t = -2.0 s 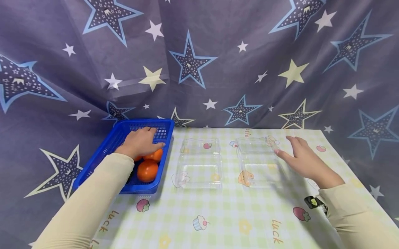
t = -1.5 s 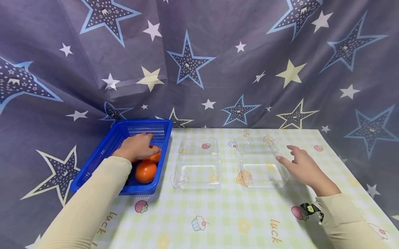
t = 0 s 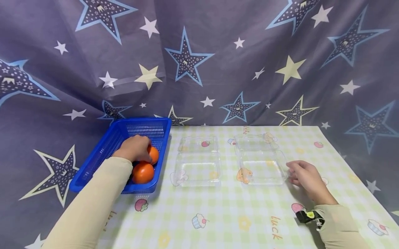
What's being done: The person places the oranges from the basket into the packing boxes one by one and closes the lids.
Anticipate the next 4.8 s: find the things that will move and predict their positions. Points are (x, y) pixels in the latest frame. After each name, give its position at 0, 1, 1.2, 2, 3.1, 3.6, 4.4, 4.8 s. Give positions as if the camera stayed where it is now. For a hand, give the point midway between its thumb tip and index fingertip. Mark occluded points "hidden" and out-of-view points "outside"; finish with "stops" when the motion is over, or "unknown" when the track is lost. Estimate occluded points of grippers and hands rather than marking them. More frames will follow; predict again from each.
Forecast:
orange: (151, 155) (151, 155) (151, 153) (151, 144) (157, 132) (162, 131) (172, 132) (176, 133)
left hand: (148, 155) (148, 156) (147, 155) (148, 142) (153, 133) (160, 130) (169, 132) (175, 133)

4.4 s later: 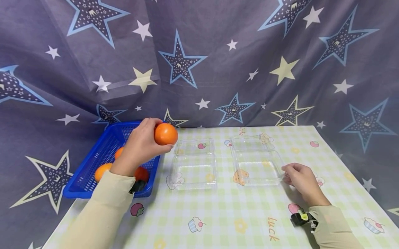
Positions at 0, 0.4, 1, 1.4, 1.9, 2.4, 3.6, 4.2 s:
orange: (166, 135) (170, 136) (183, 137) (192, 138) (201, 140) (208, 140) (232, 135) (248, 141)
left hand: (163, 135) (169, 136) (182, 136) (190, 137) (198, 139) (207, 140) (228, 134) (243, 142)

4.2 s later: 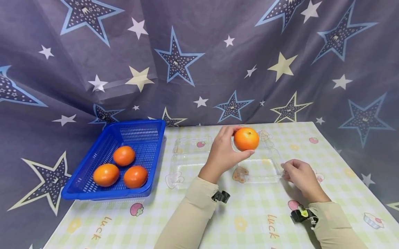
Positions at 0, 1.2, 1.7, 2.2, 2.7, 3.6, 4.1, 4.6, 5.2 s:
orange: (246, 139) (257, 160) (257, 162) (258, 165) (260, 165) (267, 166) stops
left hand: (242, 140) (250, 159) (251, 162) (250, 165) (251, 166) stops

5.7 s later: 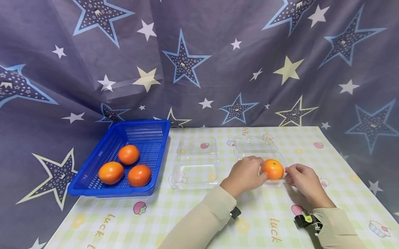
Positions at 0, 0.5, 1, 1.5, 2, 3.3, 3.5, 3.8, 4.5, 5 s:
left hand: (258, 170) (248, 162) (236, 154) (221, 148) (203, 142) (169, 133) (164, 133) (157, 133) (142, 134) (138, 136)

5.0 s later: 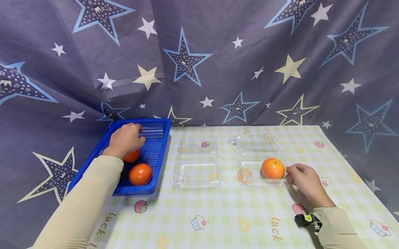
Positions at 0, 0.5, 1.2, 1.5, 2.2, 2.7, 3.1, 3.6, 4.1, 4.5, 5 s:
orange: (131, 155) (131, 155) (131, 155) (131, 155) (131, 155) (132, 155) (132, 156) (133, 155) (136, 154) (137, 152) (137, 146)
left hand: (139, 135) (136, 138) (135, 140) (134, 143) (133, 150) (132, 152) (133, 157) (134, 158) (136, 155) (137, 153) (138, 145)

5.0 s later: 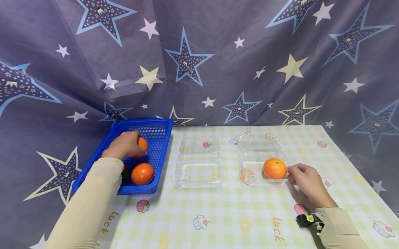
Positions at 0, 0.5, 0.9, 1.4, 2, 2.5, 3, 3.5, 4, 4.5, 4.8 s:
orange: (139, 145) (136, 136) (135, 130) (143, 124) (159, 122) (167, 123) (184, 123) (195, 124) (200, 125) (214, 133) (222, 138)
left hand: (140, 144) (136, 134) (135, 128) (142, 120) (160, 119) (168, 120) (182, 121) (192, 123) (197, 124) (211, 132) (218, 138)

